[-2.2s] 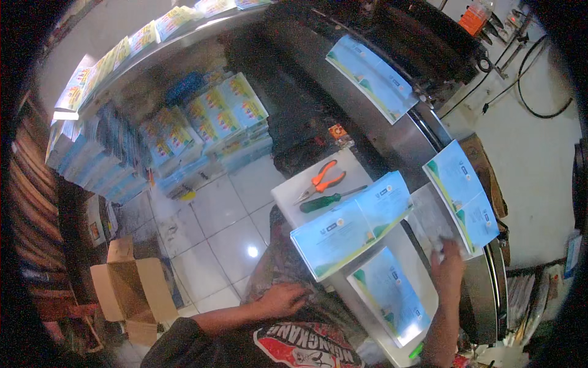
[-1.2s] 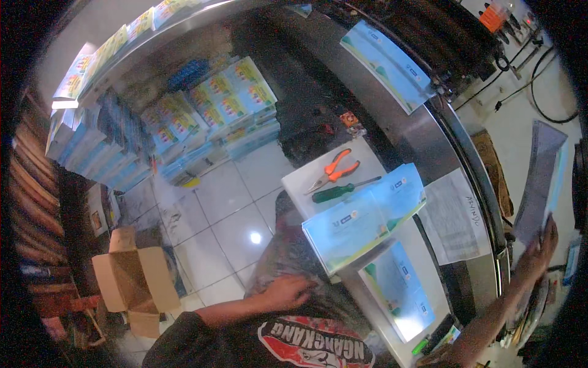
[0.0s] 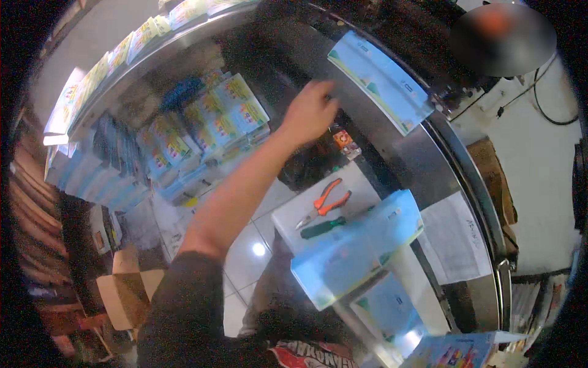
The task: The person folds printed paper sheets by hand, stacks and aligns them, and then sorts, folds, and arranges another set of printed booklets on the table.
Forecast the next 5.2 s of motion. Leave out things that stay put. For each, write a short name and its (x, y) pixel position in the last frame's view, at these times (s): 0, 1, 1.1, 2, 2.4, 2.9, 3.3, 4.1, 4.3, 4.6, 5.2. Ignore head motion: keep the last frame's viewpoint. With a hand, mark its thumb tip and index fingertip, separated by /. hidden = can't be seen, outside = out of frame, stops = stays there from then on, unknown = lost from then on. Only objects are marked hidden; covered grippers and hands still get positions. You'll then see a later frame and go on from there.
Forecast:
blue printed sheet: (459, 351) (468, 293) (463, 290) (346, 52) (346, 52) (346, 52) (346, 52) (346, 52) (346, 52) (346, 52) hidden
blue printed sheet: (390, 315) (390, 315) (390, 315) (390, 315) (390, 315) (433, 307) (502, 174) (453, 173) stops
blue printed sheet: hidden hidden hidden hidden hidden (385, 319) (385, 319) (391, 317) (401, 320) (399, 318) (405, 317)
left hand: (334, 100)/(331, 83) (356, 68)/(349, 52) (339, 85)/(335, 69) (301, 303)/(298, 287) (305, 299)/(300, 285) (302, 297)/(298, 284) stops
right hand: (451, 307)/(456, 295) (450, 317)/(458, 308) (497, 325)/(504, 317) (367, 348)/(390, 329) (373, 353)/(391, 332) (475, 323)/(476, 321) (506, 226)/(505, 206) (399, 350)/(405, 336) (434, 337)/(435, 325) (429, 339)/(428, 330) (438, 335)/(443, 324)

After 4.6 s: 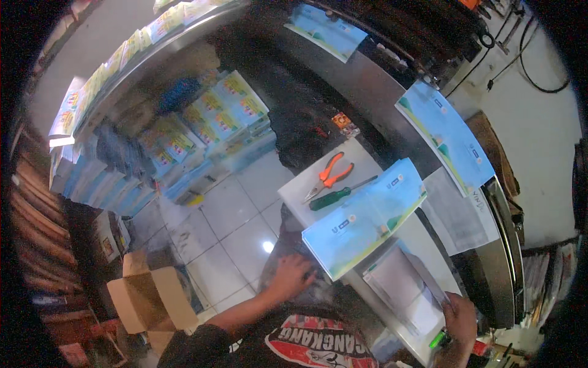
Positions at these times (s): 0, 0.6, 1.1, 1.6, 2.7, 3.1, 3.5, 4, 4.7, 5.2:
blue printed sheet: (413, 283) (419, 283) (514, 140) (462, 156) (462, 156) (462, 156) hidden hidden hidden hidden
blue printed sheet: hidden hidden hidden hidden (405, 286) (402, 284) (455, 272) (468, 157) (366, 61) (366, 61)
blue printed sheet: hidden hidden hidden hidden hidden hidden (403, 287) (403, 287) (411, 291) (511, 114)
right hand: (446, 306)/(444, 297) (455, 302)/(458, 290) (523, 203)/(525, 180) (396, 322)/(418, 295) (452, 226)/(454, 217) (398, 326)/(416, 303) (493, 285)/(496, 283) (471, 193)/(470, 181) (438, 317)/(444, 307) (513, 177)/(516, 161)

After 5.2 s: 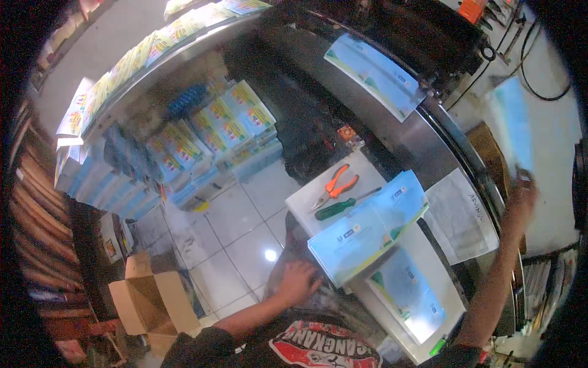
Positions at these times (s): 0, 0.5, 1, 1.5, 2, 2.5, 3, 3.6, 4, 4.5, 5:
blue printed sheet: (511, 129) (386, 78) (386, 78) (386, 78) (386, 78) hidden hidden hidden hidden hidden hidden
blue printed sheet: (407, 294) (407, 294) (427, 300) (475, 149) (381, 76) (381, 76) (381, 76) (381, 76) hidden hidden hidden
blue printed sheet: hidden hidden hidden (406, 294) (406, 294) (492, 260) (462, 166) (380, 75) stops
blue printed sheet: hidden hidden hidden hidden hidden (407, 295) (407, 295) (404, 293) (531, 217) (464, 165) (378, 75)
right hand: (514, 189)/(518, 173) (405, 313)/(430, 286) (462, 317)/(465, 312) (493, 190)/(492, 172) (388, 332)/(415, 304) (521, 292)/(525, 284) (465, 198)/(465, 184) (397, 342)/(411, 317) (538, 270)/(546, 255) (463, 212)/(464, 204) (393, 339)/(413, 315)

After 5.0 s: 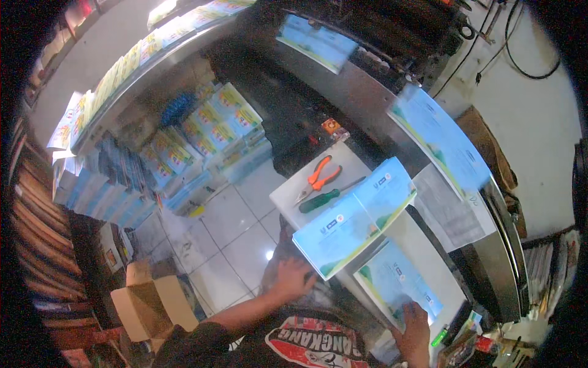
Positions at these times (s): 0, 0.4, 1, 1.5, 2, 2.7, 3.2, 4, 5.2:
blue printed sheet: (397, 285) (507, 215) (347, 64) (347, 64) (347, 64) (347, 64) hidden hidden hidden
blue printed sheet: hidden (398, 285) (398, 285) (398, 283) (545, 148) (355, 67) (355, 67) (355, 67) hidden
blue printed sheet: hidden hidden hidden hidden (398, 283) (398, 283) (459, 263) (451, 151) (451, 151)
blue printed sheet: hidden hidden hidden hidden hidden hidden (396, 284) (396, 284) (446, 146)
right hand: (390, 331)/(410, 305) (531, 263)/(536, 251) (439, 220)/(441, 206) (402, 329)/(414, 305) (550, 208)/(557, 191) (390, 319)/(416, 287) (495, 280)/(497, 276) (408, 284)/(430, 257) (454, 184)/(454, 169)

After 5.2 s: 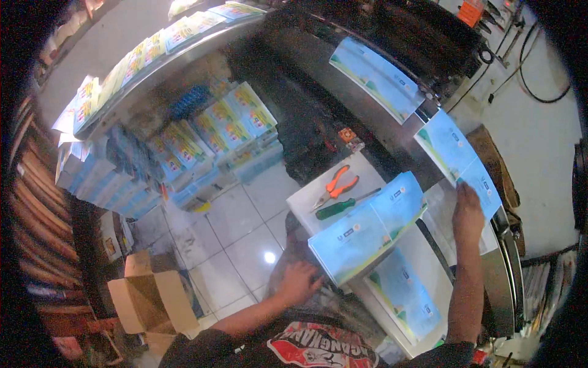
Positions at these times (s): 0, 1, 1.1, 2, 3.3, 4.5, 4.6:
blue printed sheet: (458, 164) (369, 73) stops
blue printed sheet: (404, 295) (539, 190) (537, 130) (483, 151) (471, 181) stops
right hand: (461, 199)/(462, 185) (553, 244)/(558, 226) (536, 193)/(539, 175) (491, 203)/(492, 191) (466, 220)/(488, 201) (390, 331)/(404, 311) (391, 332)/(405, 311)

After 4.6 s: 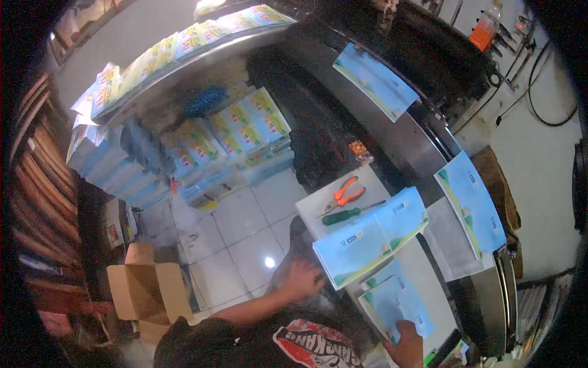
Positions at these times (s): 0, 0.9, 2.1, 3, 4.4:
blue printed sheet: (397, 309) (397, 308) (473, 204) (473, 204) hidden
blue printed sheet: (384, 276) (384, 276) (384, 276) (518, 241) (386, 93)
blue printed sheet: hidden hidden hidden (399, 303) (543, 208)
right hand: (384, 340)/(400, 321) (386, 340)/(400, 325) (416, 300)/(431, 280) (530, 293)/(540, 276) (537, 270)/(548, 252)

